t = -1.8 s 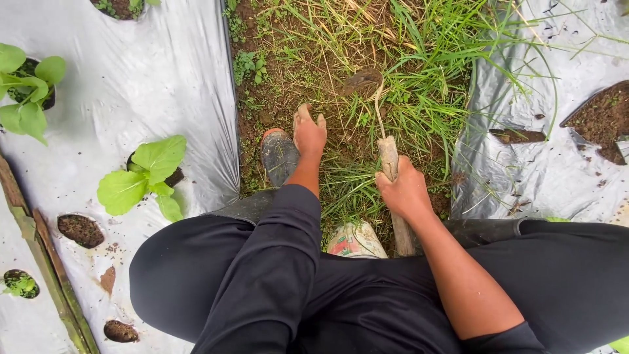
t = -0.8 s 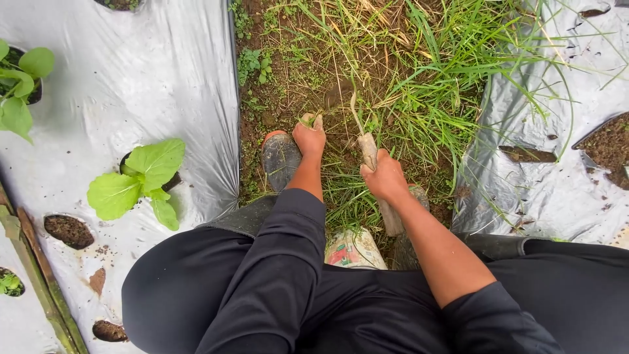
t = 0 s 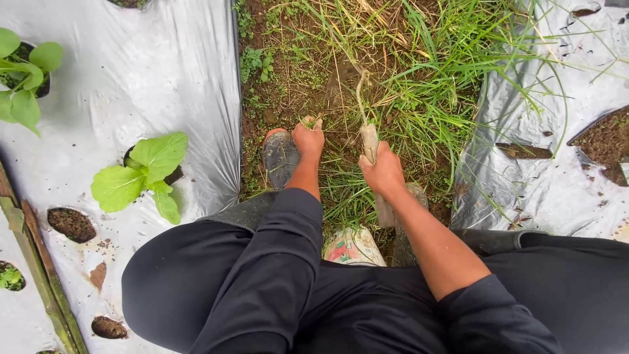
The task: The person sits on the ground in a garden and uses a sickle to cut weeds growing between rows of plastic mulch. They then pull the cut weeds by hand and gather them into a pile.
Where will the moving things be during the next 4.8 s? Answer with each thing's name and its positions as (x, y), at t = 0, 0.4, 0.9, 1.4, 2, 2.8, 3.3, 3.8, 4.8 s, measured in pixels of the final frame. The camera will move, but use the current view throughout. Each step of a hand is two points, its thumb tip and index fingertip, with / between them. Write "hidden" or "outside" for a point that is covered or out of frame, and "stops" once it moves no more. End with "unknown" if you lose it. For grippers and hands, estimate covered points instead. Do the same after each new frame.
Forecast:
sickle with wooden handle: (370, 137) (375, 137) (462, 126) (450, 158) (422, 135) (414, 138) (422, 129) (412, 139) (453, 136)
small tuft of green weeds: (312, 122) (312, 129) (363, 197) hidden hidden hidden hidden hidden hidden
bunch of grass blades: hidden hidden hidden (391, 115) (373, 103) (366, 116) (366, 115) (366, 115) (351, 167)
left hand: (318, 122)/(315, 124) (321, 131)/(311, 131) (356, 197)/(355, 184) (378, 112)/(384, 104) (359, 116)/(356, 107) (363, 119)/(361, 124) (364, 120)/(360, 123) (360, 122)/(356, 125) (353, 187)/(350, 191)
right hand: (358, 163)/(370, 160) (365, 164)/(375, 159) (449, 164)/(456, 155) (437, 189)/(446, 184) (414, 159)/(425, 158) (405, 160)/(414, 159) (407, 152)/(416, 152) (407, 164)/(415, 159) (439, 171)/(451, 162)

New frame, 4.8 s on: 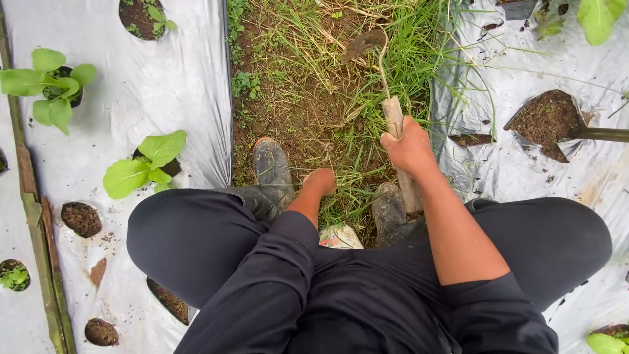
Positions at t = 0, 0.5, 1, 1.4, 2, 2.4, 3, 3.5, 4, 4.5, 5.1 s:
sickle with wooden handle: (392, 110) (456, 116) (444, 85) (448, 92) (447, 107) (443, 114) (436, 104) (431, 108) (431, 112) (413, 112) (365, 134)
bunch of dry grass stalks: hidden (345, 122) (350, 101) (350, 110) (349, 176) (341, 169) (337, 162) (337, 162) (337, 162) (337, 162) hidden
handful of small weeds: hidden hidden hidden hidden hidden hidden hidden (306, 128) (317, 124) (326, 129) (325, 124)
left hand: (331, 183)/(329, 188) (335, 137)/(335, 132) (352, 119)/(342, 107) (343, 127)/(342, 131) (331, 215)/(329, 214) (333, 197)/(332, 192) (317, 134)/(297, 118) (310, 134)/(309, 134) (319, 127)/(319, 128) (330, 132)/(325, 124) (327, 126)/(324, 127)
right hand: (386, 139)/(396, 134) (446, 154)/(459, 146) (437, 115)/(447, 112) (438, 123)/(451, 122) (443, 145)/(448, 132) (438, 152)/(447, 137) (428, 136)/(440, 129) (420, 137)/(437, 138) (424, 138)/(437, 135) (408, 137)/(419, 134) (356, 155)/(367, 155)

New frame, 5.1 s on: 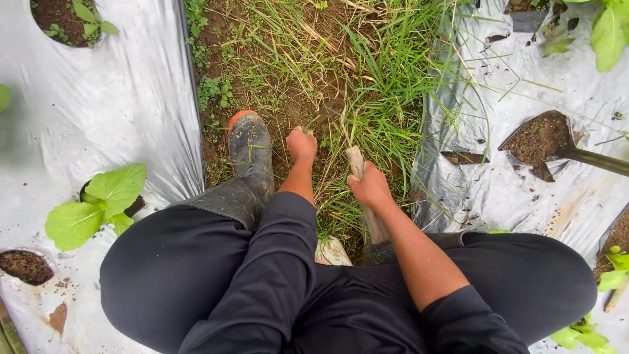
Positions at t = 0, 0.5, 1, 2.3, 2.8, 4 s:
sickle with wooden handle: (355, 157) (357, 155) (387, 141) (439, 174) (437, 181) (440, 173)
handful of small weeds: (307, 131) (303, 131) (325, 187) hidden hidden hidden
left hand: (309, 134)/(305, 134) (305, 135)/(301, 134) (329, 184)/(330, 185) (325, 145)/(320, 145) (321, 180)/(319, 182) (326, 133)/(321, 132)
right hand: (346, 183)/(357, 179) (348, 182)/(357, 178) (381, 170)/(387, 165) (426, 209)/(442, 199) (427, 215)/(439, 206) (428, 203)/(443, 190)

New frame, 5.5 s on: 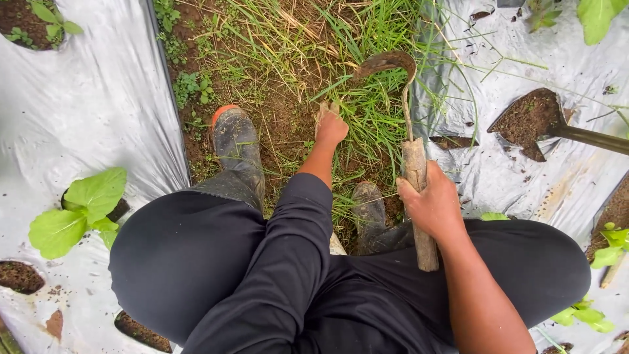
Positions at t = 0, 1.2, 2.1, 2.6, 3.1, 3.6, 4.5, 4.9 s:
sickle with wooden handle: (414, 151) (367, 141) (369, 140) (365, 142) (366, 142) (365, 143) (363, 145) (368, 137)
bunch of long grass weeds: (336, 104) (325, 120) (329, 109) (324, 118) (330, 117) (324, 115) (322, 117) (320, 118)
left hand: (337, 124)/(335, 103) (328, 126)/(315, 123) (331, 128)/(319, 119) (329, 134)/(317, 124) (336, 127)/(337, 118) (327, 120)/(317, 114) (327, 126)/(316, 125) (326, 127)/(316, 126)
right hand: (407, 182)/(416, 169) (360, 166)/(372, 164) (360, 163)/(373, 161) (357, 166)/(371, 164) (359, 165)/(371, 164) (359, 165)/(371, 163) (356, 167)/(367, 166) (359, 159)/(369, 158)

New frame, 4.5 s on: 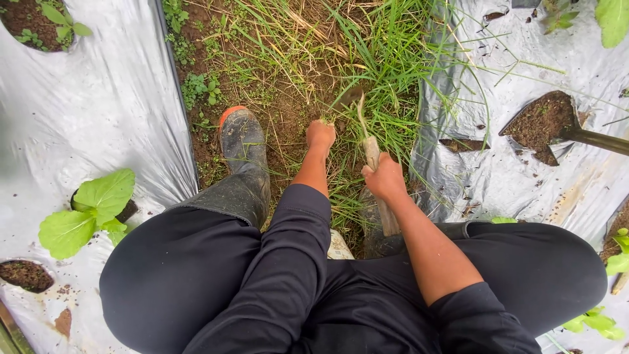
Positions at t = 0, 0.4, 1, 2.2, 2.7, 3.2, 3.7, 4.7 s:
sickle with wooden handle: (371, 148) (376, 139) (370, 147) (372, 143) (396, 136) (450, 146) (519, 175) (519, 171)
bunch of long grass weeds: (328, 118) (326, 120) (328, 122) (328, 134) (332, 151) (337, 204) (374, 268) (374, 268)
left hand: (333, 128)/(322, 126) (332, 129)/(322, 127) (331, 130)/(321, 128) (330, 141)/(326, 140) (324, 160)/(321, 161) (286, 206)/(290, 200) (293, 231)/(293, 240) (366, 217)/(344, 198)
right hand: (363, 170)/(374, 169) (366, 162)/(376, 161) (363, 170)/(374, 167) (364, 167)/(376, 164) (387, 164)/(396, 158) (433, 177)/(447, 180) (494, 203)/(514, 208) (488, 201)/(508, 202)

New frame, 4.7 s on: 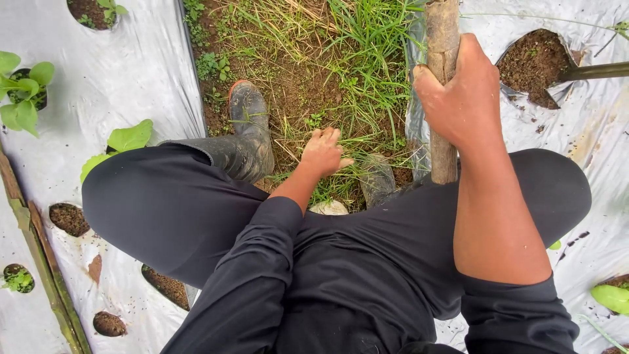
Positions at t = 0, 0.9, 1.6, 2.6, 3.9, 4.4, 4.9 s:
sickle with wooden handle: (441, 29) (370, 90) (363, 110) (367, 80) (397, 49) (394, 56) (384, 63)
left hand: (354, 162)/(337, 151) (343, 113)/(336, 121) (337, 118)/(337, 123) (324, 132)/(323, 137) (363, 79)/(356, 97) (359, 98)/(348, 104) (342, 95)/(336, 102)
right hand: (423, 69)/(443, 69) (365, 118)/(381, 114) (364, 130)/(375, 126) (364, 109)/(380, 105) (395, 76)/(404, 71) (390, 81)/(400, 78) (378, 89)/(391, 89)

